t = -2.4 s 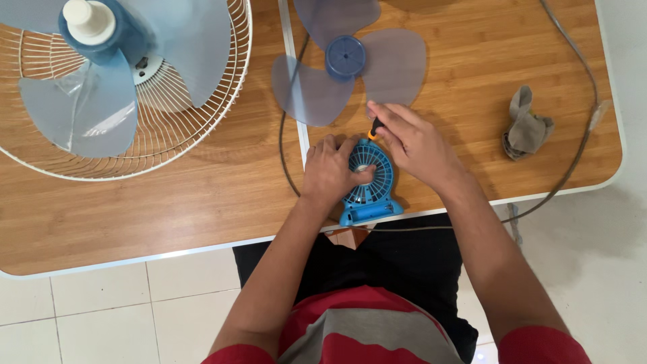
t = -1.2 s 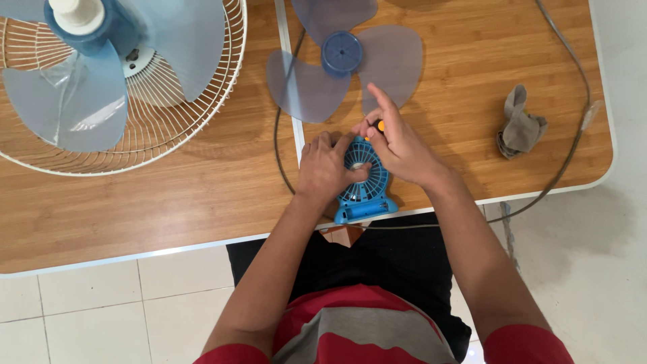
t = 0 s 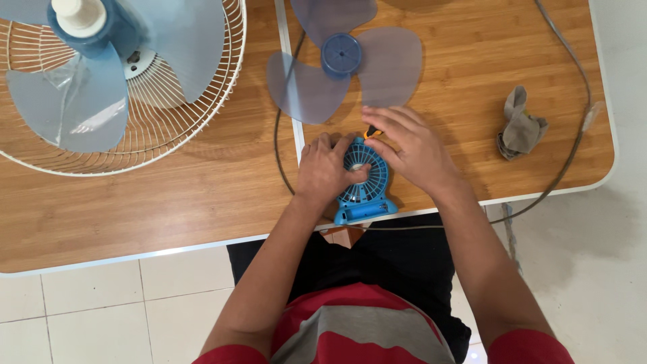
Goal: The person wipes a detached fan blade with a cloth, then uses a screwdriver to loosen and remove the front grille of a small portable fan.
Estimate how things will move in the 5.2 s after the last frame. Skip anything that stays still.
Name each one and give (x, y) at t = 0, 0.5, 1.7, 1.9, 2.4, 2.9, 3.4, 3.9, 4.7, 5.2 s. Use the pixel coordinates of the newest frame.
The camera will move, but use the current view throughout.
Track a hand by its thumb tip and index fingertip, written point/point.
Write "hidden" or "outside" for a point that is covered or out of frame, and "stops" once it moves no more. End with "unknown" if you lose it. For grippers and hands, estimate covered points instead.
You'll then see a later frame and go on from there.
orange and black screwdriver: (371, 131) (379, 128) (380, 125) (377, 127) (381, 130) (395, 131) (419, 128) (447, 122) (471, 117) (465, 111)
tiny metal screw: hidden hidden hidden hidden hidden hidden (386, 139) (400, 133) (411, 136) (411, 136)
left hand: (369, 170)/(351, 132) (370, 170)/(351, 132) (368, 170)/(350, 132) (369, 171)/(349, 132) (369, 171)/(349, 132) (368, 172)/(349, 132) (367, 167)/(348, 130) (377, 150)/(367, 118) (383, 139)/(377, 134) (378, 139)/(372, 136)
right hand: (367, 144)/(365, 117) (370, 137)/(370, 105) (383, 131)/(374, 106) (372, 138)/(371, 111) (379, 135)/(376, 116) (402, 135)/(389, 118) (423, 129)/(418, 110) (446, 125)/(451, 105) (449, 124)/(456, 105) (424, 125)/(421, 114)

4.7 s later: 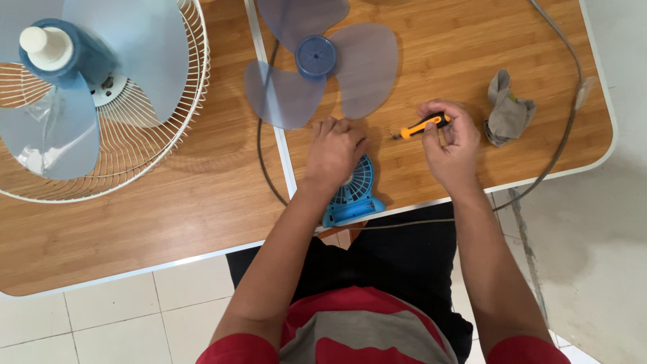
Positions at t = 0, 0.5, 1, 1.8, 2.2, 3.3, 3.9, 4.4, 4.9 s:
orange and black screwdriver: (421, 126) (419, 120) (417, 114) (413, 139) stops
small blue portable fan body: (354, 187) (352, 189) (351, 188) (352, 188) (352, 188) (334, 182) (324, 180) (319, 182) (319, 188)
left hand: (366, 143)/(360, 138) (360, 143)/(355, 140) (368, 140)/(359, 139) (369, 149)/(366, 142) (360, 147)/(342, 139) (321, 161)/(311, 153) (289, 153)/(312, 149) (284, 152)/(307, 132) (303, 175)/(305, 137)
right hand: (428, 123)/(431, 104) (407, 125)/(403, 113) (398, 128)/(399, 116) (378, 146)/(379, 142) (387, 141)/(392, 137) (316, 205)/(346, 138) (310, 207)/(333, 133) (310, 208)/(327, 134) (308, 227)/(306, 139)

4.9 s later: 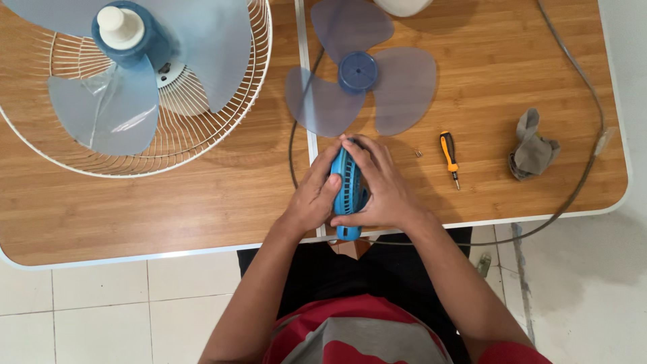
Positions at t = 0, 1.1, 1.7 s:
small blue portable fan body: (350, 189) (389, 169) (397, 164)
small blue fan front grille: (339, 189) (322, 172) (333, 185)
left hand: (339, 175)/(340, 140) (288, 156)/(285, 136) (329, 166)/(317, 146)
right hand: (333, 226)/(345, 141) (380, 186)/(403, 119) (405, 178)/(411, 113)

